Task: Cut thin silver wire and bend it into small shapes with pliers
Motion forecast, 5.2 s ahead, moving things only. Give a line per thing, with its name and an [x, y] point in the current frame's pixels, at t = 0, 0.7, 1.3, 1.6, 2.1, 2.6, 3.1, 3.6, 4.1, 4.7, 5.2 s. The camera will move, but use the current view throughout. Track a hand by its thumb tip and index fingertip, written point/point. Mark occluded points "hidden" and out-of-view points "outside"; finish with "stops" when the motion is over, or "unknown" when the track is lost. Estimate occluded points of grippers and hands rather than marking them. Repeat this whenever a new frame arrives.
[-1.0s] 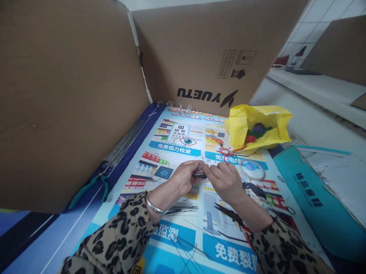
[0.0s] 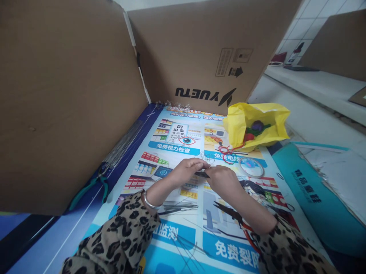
needle-nose pliers with yellow handles: [208, 177] [209, 178] [214, 167] [214, 166] [211, 167] [213, 166] [213, 167] [213, 167] [218, 165] [217, 168] [215, 171]
loop of thin silver wire: hidden hidden [199, 169] [200, 170] [197, 172] [196, 171] [191, 174] [190, 179] [194, 179] [196, 176] [195, 174]
left hand: [205, 165]/[211, 167] [207, 170]/[213, 171] [200, 161]/[203, 162] [204, 162]/[208, 162] [199, 163]/[200, 166] [198, 163]/[199, 167] [194, 157]/[194, 163] [191, 171]/[189, 170] [195, 167]/[188, 166] [195, 163]/[188, 164] [196, 164]/[189, 164]
right hand: [211, 176]/[209, 177] [205, 178]/[205, 178] [204, 167]/[205, 171] [204, 167]/[206, 170] [201, 169]/[203, 172] [204, 167]/[204, 168] [204, 166]/[205, 169] [204, 167]/[205, 170] [209, 164]/[210, 167] [209, 166]/[210, 169] [208, 169]/[207, 169]

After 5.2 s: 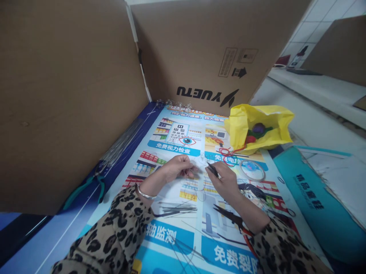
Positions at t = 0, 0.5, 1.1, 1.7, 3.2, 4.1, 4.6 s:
left hand: [196, 165]/[189, 166] [196, 166]/[189, 166] [197, 166]/[189, 167] [200, 170]/[197, 170] [194, 167]/[193, 169] stops

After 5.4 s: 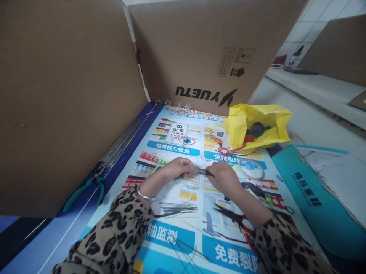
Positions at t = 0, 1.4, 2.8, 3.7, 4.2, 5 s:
right hand: [208, 174]/[209, 174] [207, 175]/[209, 177] [213, 174]/[212, 174] [217, 172]/[216, 173] [218, 170]/[216, 171] [218, 171]/[215, 170]

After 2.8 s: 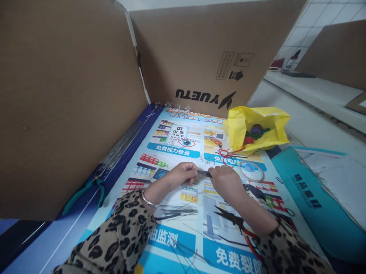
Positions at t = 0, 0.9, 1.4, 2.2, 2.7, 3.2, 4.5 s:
needle-nose pliers with yellow handles: [210, 175] [213, 174] [213, 172] [213, 172] [213, 172] [213, 172] [222, 169]
loop of thin silver wire: [196, 181] [197, 180] [198, 178] [198, 179] [198, 179] [198, 179] [201, 175]
left hand: [200, 174]/[197, 173] [201, 171]/[197, 175] [201, 169]/[197, 173] [200, 169]/[197, 173] [200, 170]/[198, 174] [200, 169]/[197, 173] [197, 165]/[196, 169]
right hand: [213, 176]/[212, 176] [217, 174]/[216, 175] [218, 172]/[217, 173] [218, 173]/[216, 172] [219, 173]/[216, 172] [218, 173]/[216, 173] [216, 167]/[214, 164]

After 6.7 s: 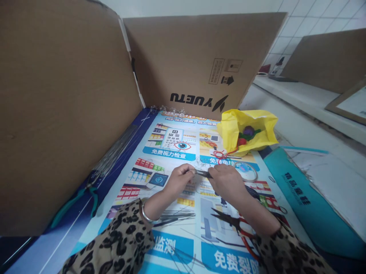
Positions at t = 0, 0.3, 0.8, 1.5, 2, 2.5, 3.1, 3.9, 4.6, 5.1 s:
right hand: [210, 176]/[213, 177] [212, 174]/[214, 176] [214, 173]/[212, 174] [211, 171]/[210, 169] [212, 172]/[209, 172] [209, 177]/[209, 178] [208, 177]/[207, 177] [211, 176]/[207, 175] [211, 174]/[205, 172] [210, 175]/[205, 172]

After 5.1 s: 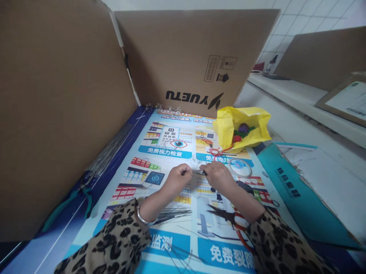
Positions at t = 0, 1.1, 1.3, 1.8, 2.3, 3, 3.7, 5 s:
loop of thin silver wire: [192, 177] [191, 175] [190, 175] [191, 177] [192, 177] [188, 182] [187, 185] [186, 184]
left hand: [191, 174]/[190, 177] [188, 168]/[188, 171] [186, 166]/[186, 170] [190, 168]/[188, 172] [192, 169]/[191, 174] [186, 176]/[183, 169] [181, 186]/[181, 181] [176, 188]/[182, 184]
right hand: [206, 172]/[201, 169] [203, 172]/[200, 169] [202, 175]/[199, 171] [196, 178]/[195, 177] [201, 166]/[205, 171] [198, 174]/[199, 169] [198, 175]/[197, 168] [197, 182]/[194, 183]

